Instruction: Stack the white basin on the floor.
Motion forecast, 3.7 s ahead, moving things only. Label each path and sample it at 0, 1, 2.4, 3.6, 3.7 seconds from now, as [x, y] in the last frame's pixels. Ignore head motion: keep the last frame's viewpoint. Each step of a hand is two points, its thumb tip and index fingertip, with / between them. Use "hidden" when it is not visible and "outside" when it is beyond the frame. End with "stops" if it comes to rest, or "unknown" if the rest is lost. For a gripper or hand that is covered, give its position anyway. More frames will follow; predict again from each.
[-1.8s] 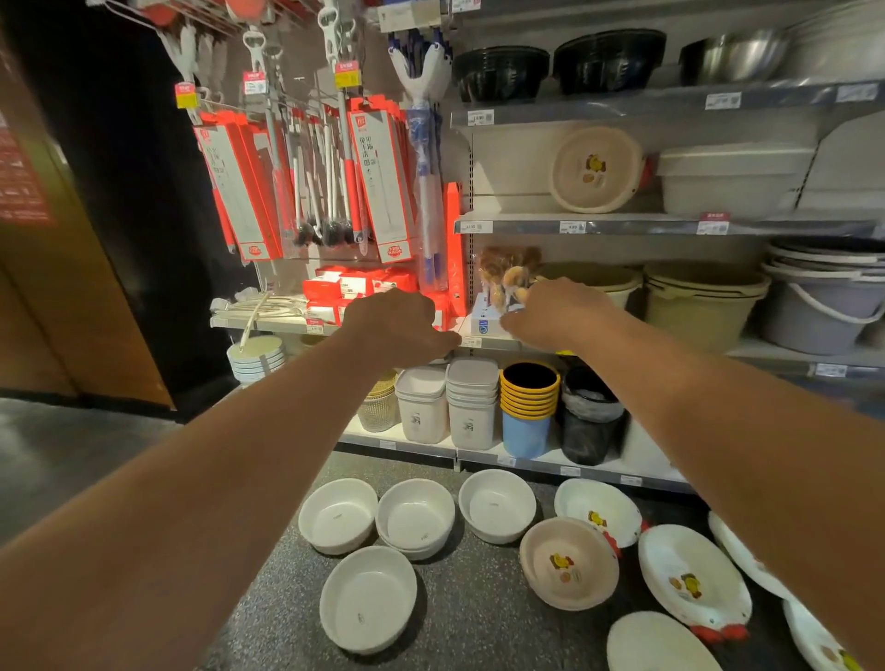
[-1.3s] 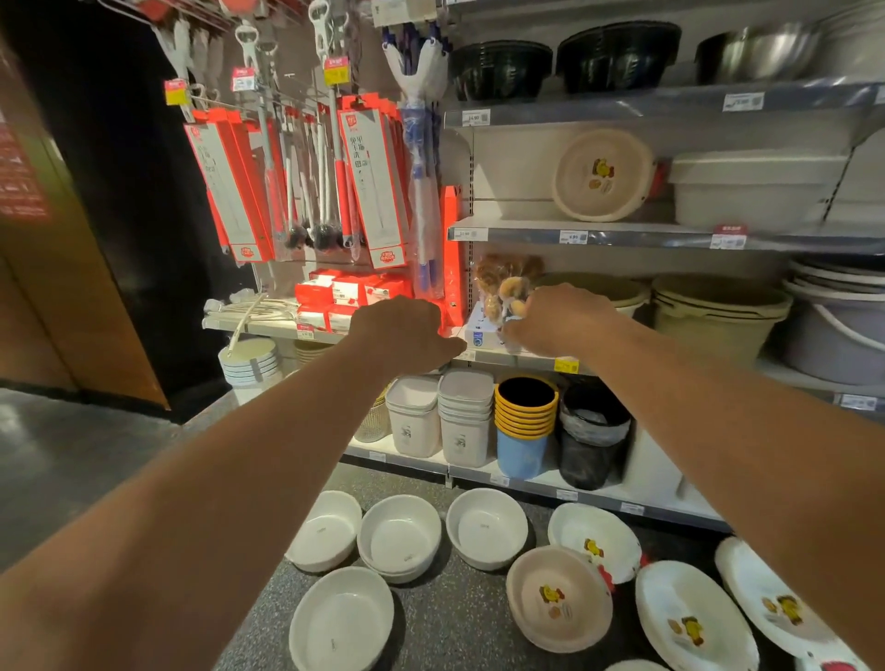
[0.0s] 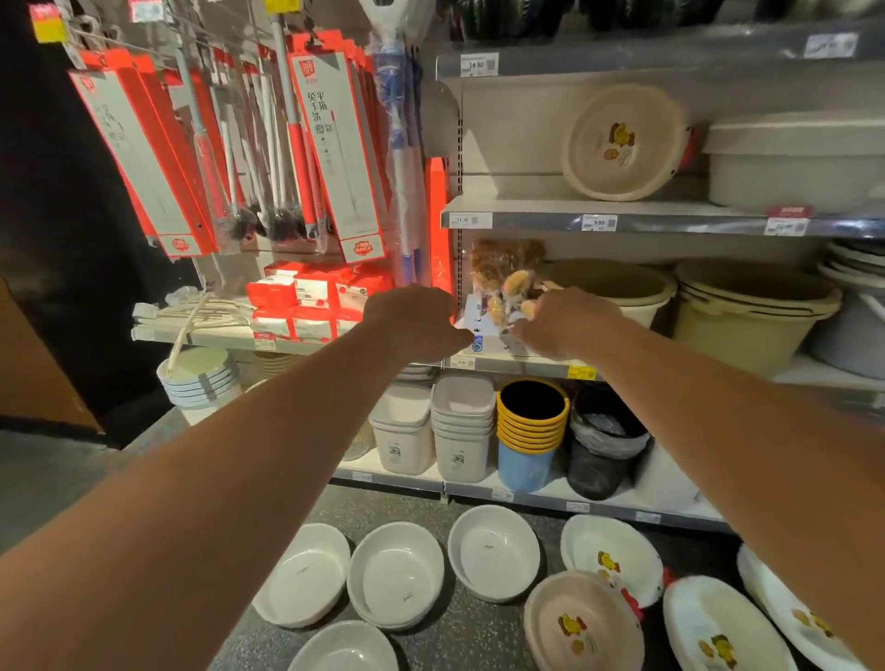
left hand: [472, 329]/[447, 310] [500, 302]/[477, 290] [358, 445]/[344, 440] [313, 560]/[305, 556] [312, 567]/[303, 565]
right hand: [511, 320]/[537, 311] [530, 299]/[544, 288] [384, 445]/[398, 445] [337, 555]/[347, 556] [333, 564]/[341, 565]

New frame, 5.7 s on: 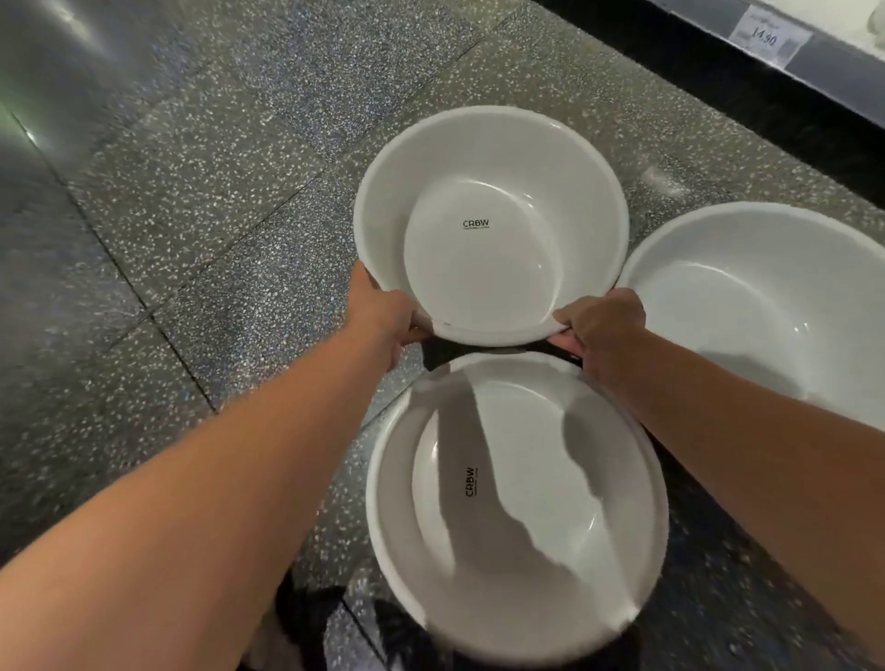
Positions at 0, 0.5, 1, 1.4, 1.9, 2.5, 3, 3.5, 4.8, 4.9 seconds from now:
white plastic basin: [491, 226] [499, 228] [513, 312] [501, 409] [503, 462] [522, 506] [512, 507] [510, 491] [587, 372] [633, 363]
right hand: [556, 313]/[566, 301] [569, 350]/[588, 330] [594, 462]/[620, 429] [580, 577]/[603, 514] [581, 610]/[599, 577] [591, 655]/[610, 637] [569, 630]/[600, 631] [640, 550]/[670, 530] [821, 456]/[813, 459] [882, 448]/[873, 434]

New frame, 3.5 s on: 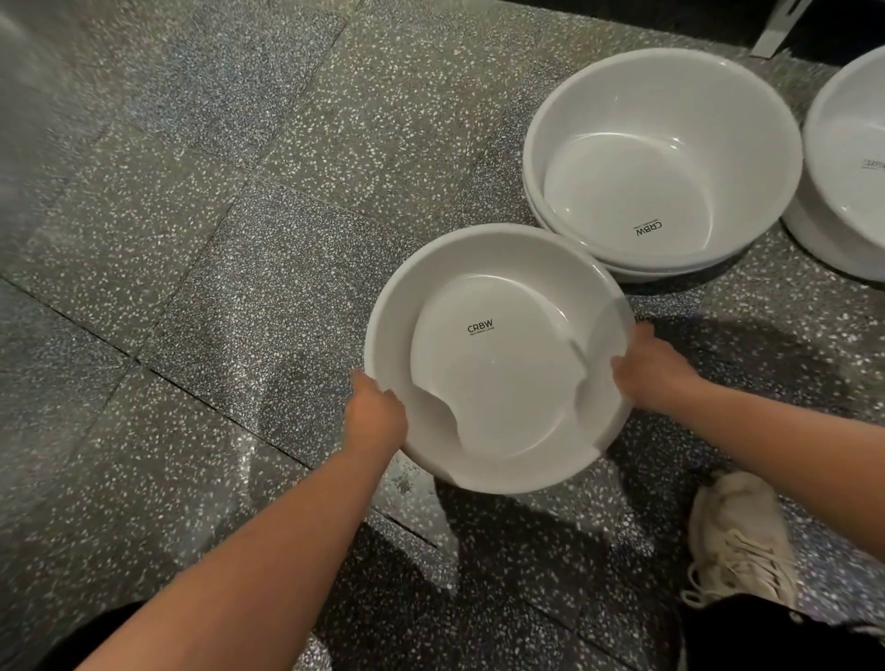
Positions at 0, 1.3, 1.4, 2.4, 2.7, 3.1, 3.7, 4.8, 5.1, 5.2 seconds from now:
white plastic basin: [501, 358] [515, 202] [551, 181] [671, 118] [653, 146] [648, 157] [646, 157] [659, 130] [735, 74] [770, 65]
nested pair of white basins: [662, 163] [662, 163] [662, 163] [662, 163] [662, 163] hidden hidden [622, 264] [660, 236] [680, 233]
left hand: [383, 393]/[367, 376] [333, 165]/[335, 217] [368, 138]/[366, 190] [529, 85]/[513, 90] [522, 111]/[504, 114] [522, 126]/[508, 127] [527, 129]/[522, 137] [542, 40]/[557, 76] outside/[603, 6] outside
right hand: [620, 356]/[641, 336] [698, 175]/[696, 185] [736, 148]/[736, 154] [815, 138]/[809, 152] [785, 156]/[795, 163] [781, 165]/[801, 165] [773, 164]/[779, 168] [835, 69]/[808, 101] outside outside

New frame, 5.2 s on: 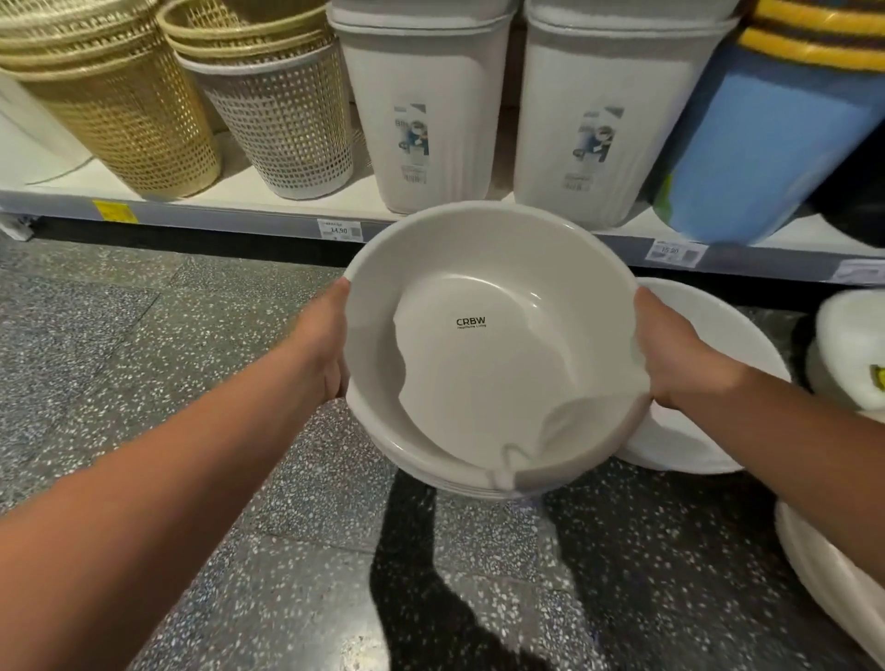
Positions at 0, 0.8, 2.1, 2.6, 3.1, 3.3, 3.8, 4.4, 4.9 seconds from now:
white plastic basin: [496, 346] [678, 330] [663, 360] [665, 364] [601, 377] [591, 378] [589, 383] [583, 392] [609, 331]
nested pair of white basins: [481, 495] [806, 448] hidden hidden hidden hidden hidden hidden hidden
left hand: [347, 281]/[372, 302] [550, 250]/[561, 273] [557, 315]/[546, 312] [563, 308]/[568, 338] [493, 311]/[503, 331] [484, 317]/[495, 336] [481, 322]/[500, 342] [473, 330]/[491, 346] [450, 248]/[473, 279]
right hand: [637, 286]/[626, 311] [844, 297]/[807, 311] [796, 369]/[788, 374] [780, 338]/[757, 356] [714, 341]/[689, 358] [704, 342]/[686, 358] [716, 340]/[676, 358] [706, 344]/[681, 365] [814, 250]/[764, 305]

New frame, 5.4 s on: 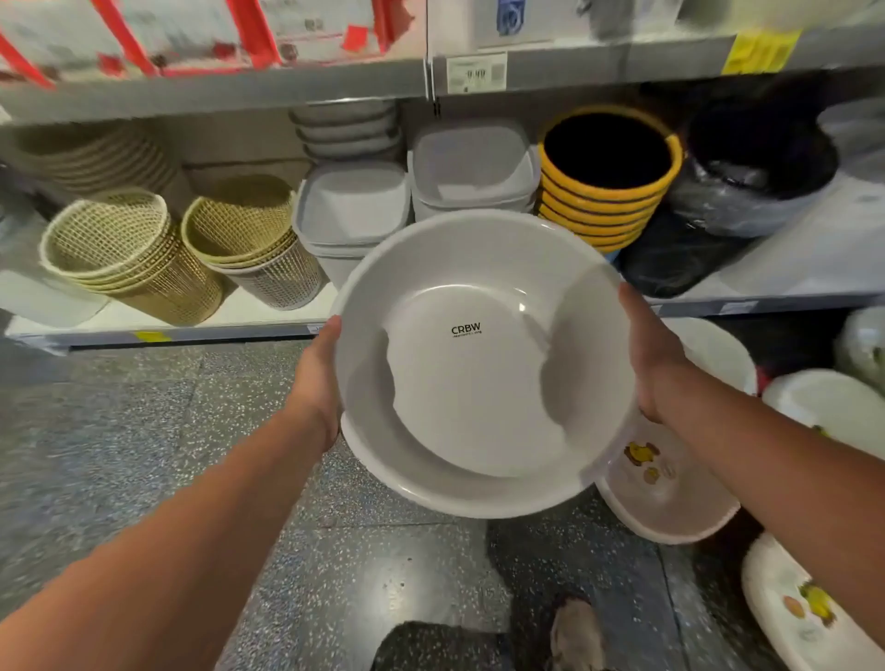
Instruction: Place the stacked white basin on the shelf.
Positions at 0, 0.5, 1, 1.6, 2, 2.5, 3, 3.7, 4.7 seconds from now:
white plastic basin: [487, 362] [480, 259] outside hidden hidden hidden hidden hidden hidden
left hand: [339, 319]/[372, 329] [200, 176]/[281, 208] unknown
right hand: [620, 279]/[610, 311] [704, 102]/[644, 161] unknown

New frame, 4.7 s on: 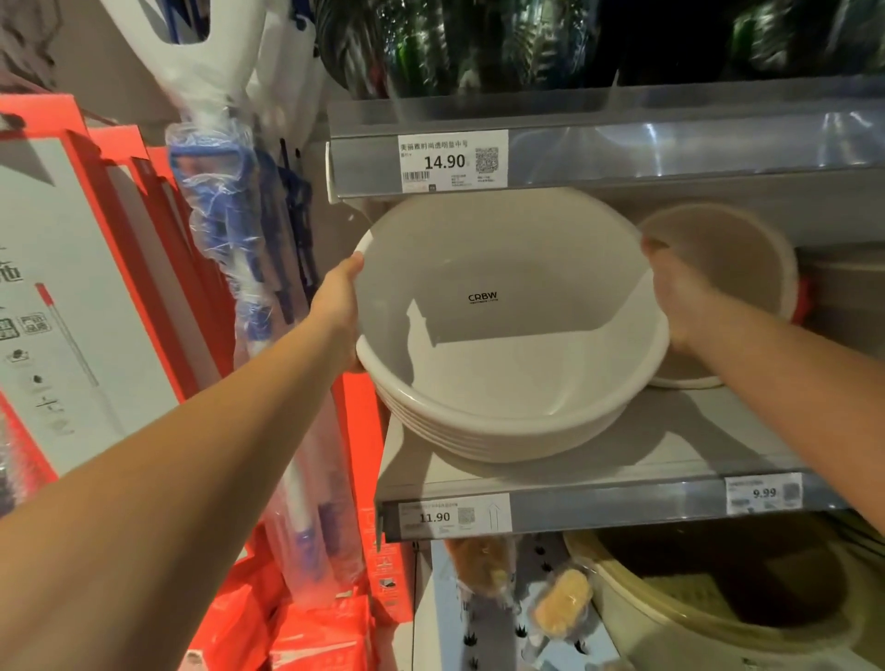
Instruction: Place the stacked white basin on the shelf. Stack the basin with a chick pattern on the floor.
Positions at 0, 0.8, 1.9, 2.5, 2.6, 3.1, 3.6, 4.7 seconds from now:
left hand: [366, 258]/[390, 277] [380, 309]/[378, 305] [373, 307]/[367, 312] [405, 311]/[370, 266] [414, 322]/[386, 278] [466, 389]/[439, 342] [448, 609]/[429, 532] unknown
right hand: [634, 233]/[625, 263] [613, 281]/[603, 283] [625, 301]/[626, 312] [624, 307]/[642, 285] [623, 306]/[640, 280] [585, 374]/[596, 342] [668, 613]/[701, 596] unknown

